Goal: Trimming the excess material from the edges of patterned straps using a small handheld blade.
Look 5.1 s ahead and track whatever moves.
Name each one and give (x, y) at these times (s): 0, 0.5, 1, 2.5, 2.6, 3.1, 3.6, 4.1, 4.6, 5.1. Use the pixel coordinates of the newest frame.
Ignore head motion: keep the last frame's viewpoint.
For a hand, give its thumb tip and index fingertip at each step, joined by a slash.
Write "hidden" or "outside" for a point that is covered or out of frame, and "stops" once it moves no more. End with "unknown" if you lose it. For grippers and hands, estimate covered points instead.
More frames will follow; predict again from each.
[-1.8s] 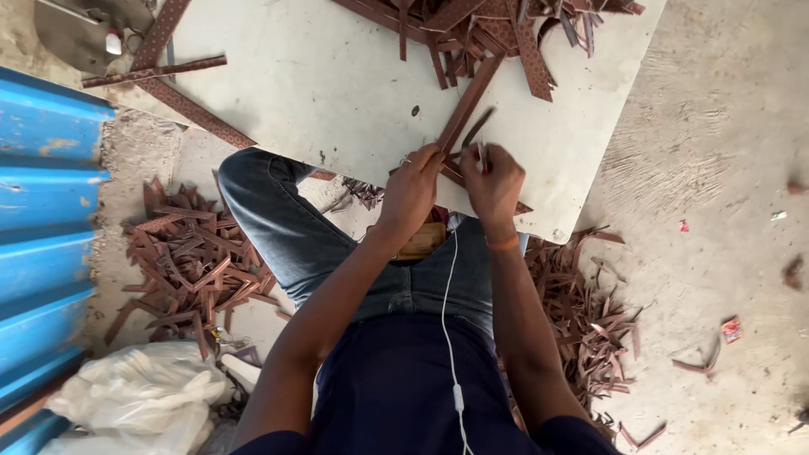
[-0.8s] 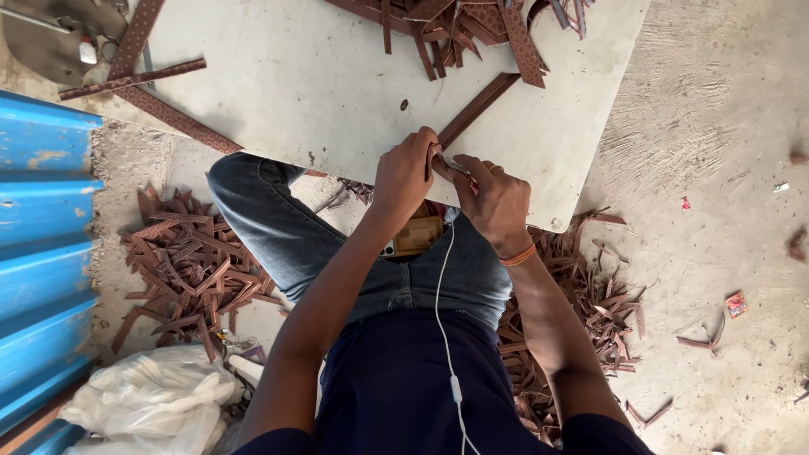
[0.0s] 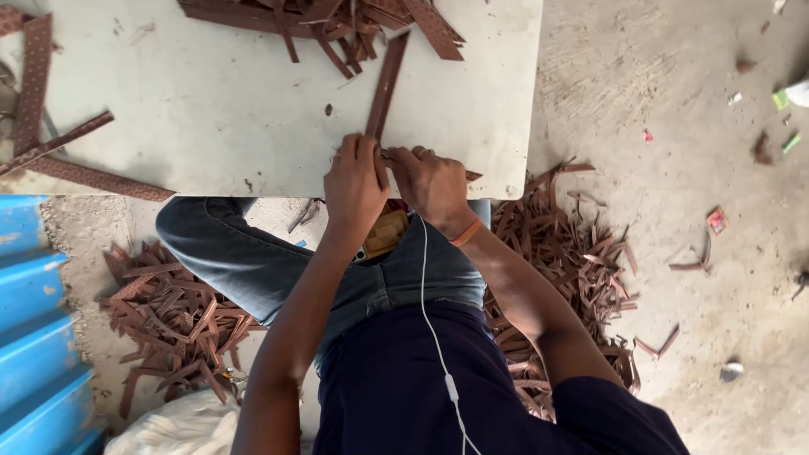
brown V-shaped patterned strap: (379, 107) (378, 112) (379, 116) (374, 120) (373, 120) (376, 121) (372, 123) (376, 118) (371, 120) (364, 115)
thin brown strip offcut: (378, 167) (371, 167) (364, 168) (356, 181) (360, 182) (355, 184) (353, 186) (355, 183) (357, 180) (351, 177)
left hand: (378, 154)/(372, 147) (363, 150)/(360, 150) (369, 152)/(365, 153) (361, 161)/(357, 158) (364, 164)/(359, 161) (359, 165)/(356, 162) (357, 166)/(356, 165) (356, 160)/(356, 159) (356, 162)/(352, 161) (352, 162)/(347, 162)
right hand: (393, 160)/(394, 155) (392, 166)/(392, 161) (390, 166)/(390, 157) (387, 163)/(389, 156) (385, 164)/(386, 157) (389, 169)/(392, 156) (384, 163)/(387, 157) (387, 165)/(393, 163) (380, 172)/(384, 163) (377, 165)/(385, 158)

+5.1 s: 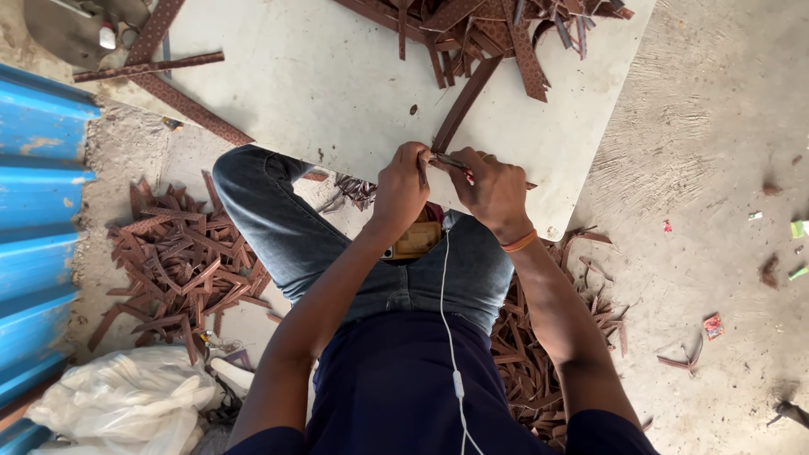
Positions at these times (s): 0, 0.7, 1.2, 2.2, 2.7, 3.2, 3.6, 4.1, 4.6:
small red-handled thread snips: (456, 166) (453, 167) (454, 166) (449, 165) (448, 162) (452, 166) (451, 180) (475, 171) (479, 163)
brown V-shaped patterned strap: (455, 116) (453, 117) (451, 116) (453, 119) (452, 117) (452, 118) (442, 128) hidden hidden
thin brown strip offcut: (421, 168) (407, 160) (407, 163) (405, 167) (408, 170) (386, 160) (374, 231) hidden hidden
left hand: (427, 155)/(422, 153) (416, 150)/(417, 152) (416, 150)/(415, 151) (415, 156)/(414, 152) (414, 159)/(414, 153) (389, 153)/(396, 150) (368, 203)/(366, 206) (424, 193)/(413, 198) outside
right hand: (450, 164)/(459, 161) (446, 167)/(461, 166) (448, 164)/(457, 159) (439, 166)/(458, 162) (439, 165)/(457, 163) (441, 169)/(458, 158) (433, 183)/(448, 168) (450, 171)/(452, 159) (458, 156)/(458, 155)

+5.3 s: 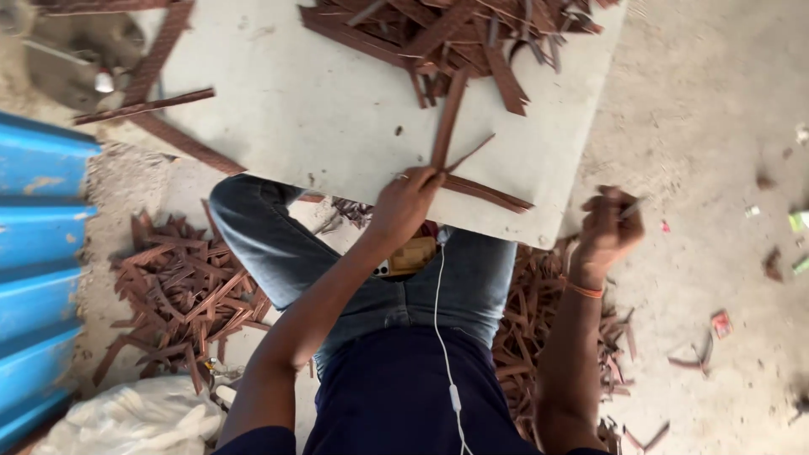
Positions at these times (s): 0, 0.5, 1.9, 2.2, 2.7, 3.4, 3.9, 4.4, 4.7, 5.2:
small red-handled thread snips: (628, 210) (456, 165) (440, 185) (444, 187) (452, 190) (438, 183) (444, 189) (448, 191) (437, 187) (443, 186)
thin brown strip offcut: (471, 152) (442, 168) (422, 189) (423, 188) (419, 187) (420, 204) (413, 195) (407, 185) stops
left hand: (430, 193)/(441, 174) (436, 184)/(427, 171) (426, 176)/(422, 174) (425, 179)/(421, 176) (421, 179)/(421, 178) (425, 189)/(425, 183) (419, 181)/(418, 180) stops
right hand: (619, 190)/(601, 194) (462, 167)/(457, 152) (444, 187)/(446, 182) (444, 192)/(448, 182) (449, 190)/(452, 186) (443, 184)/(444, 178) (441, 189)/(446, 187) (442, 191)/(443, 185) (439, 192)/(445, 186) (441, 188)/(452, 182)

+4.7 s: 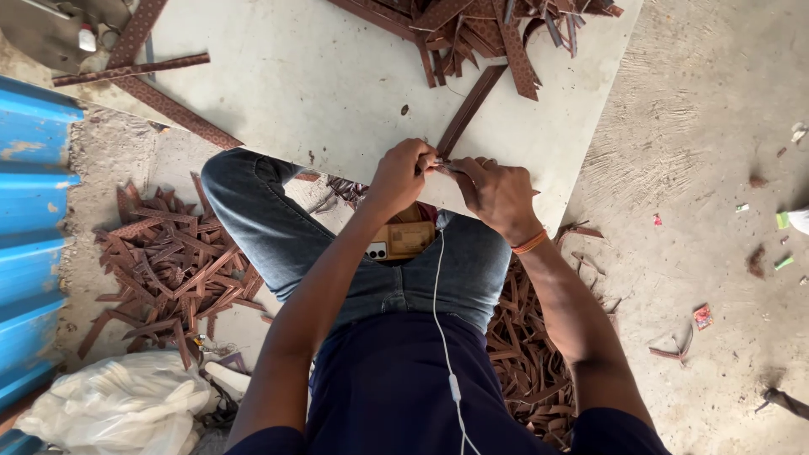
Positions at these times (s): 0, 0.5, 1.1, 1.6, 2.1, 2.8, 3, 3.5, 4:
thin brown strip offcut: (421, 164) (417, 166) (415, 174) (410, 165) (415, 172) (404, 163) stops
left hand: (427, 156)/(430, 158) (428, 157)/(431, 155) (418, 166)/(419, 160) (414, 163)/(413, 160) (418, 169)/(415, 161) (413, 155)/(413, 159) stops

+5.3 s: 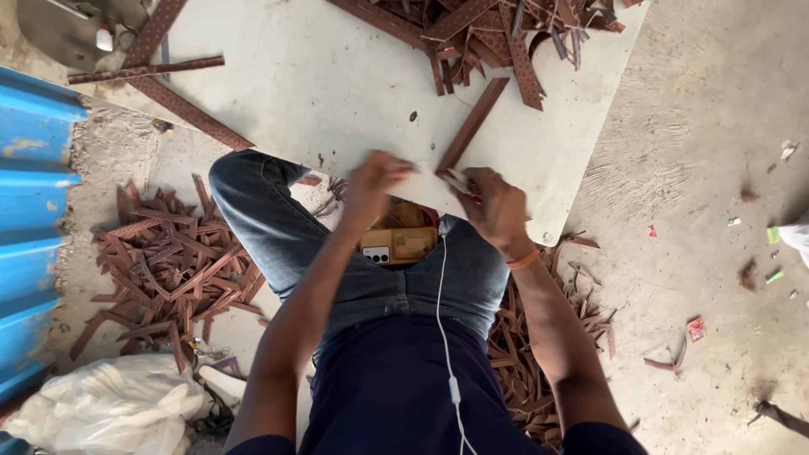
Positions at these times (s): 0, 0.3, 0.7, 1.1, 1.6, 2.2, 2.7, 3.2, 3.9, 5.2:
small red-handled thread snips: (460, 185) (416, 212) (489, 189) (503, 203) (581, 206) (505, 205) (505, 175) (483, 178) (479, 181) (473, 172)
brown V-shaped patterned strap: (463, 138) (401, 165) hidden hidden hidden hidden hidden hidden hidden hidden
brown V-shaped patterned strap: hidden hidden hidden (467, 26) (468, 149) (476, 127) stops
left hand: (403, 165)/(407, 166) (346, 223)/(351, 218) (405, 204)/(398, 207) (441, 53)/(437, 71) (449, 181)/(447, 182) (458, 175)/(458, 167) (454, 177)/(455, 162) (466, 178)/(454, 161) (451, 162)/(451, 163) (448, 164)/(450, 164)
right hand: (452, 188)/(466, 177) (412, 220)/(403, 199) (472, 186)/(477, 172) (486, 191)/(481, 188) (582, 192)/(561, 189) (494, 201)/(507, 191) (500, 176)/(507, 160) (467, 182)/(470, 185) (473, 180)/(478, 169) (473, 173)/(477, 166)

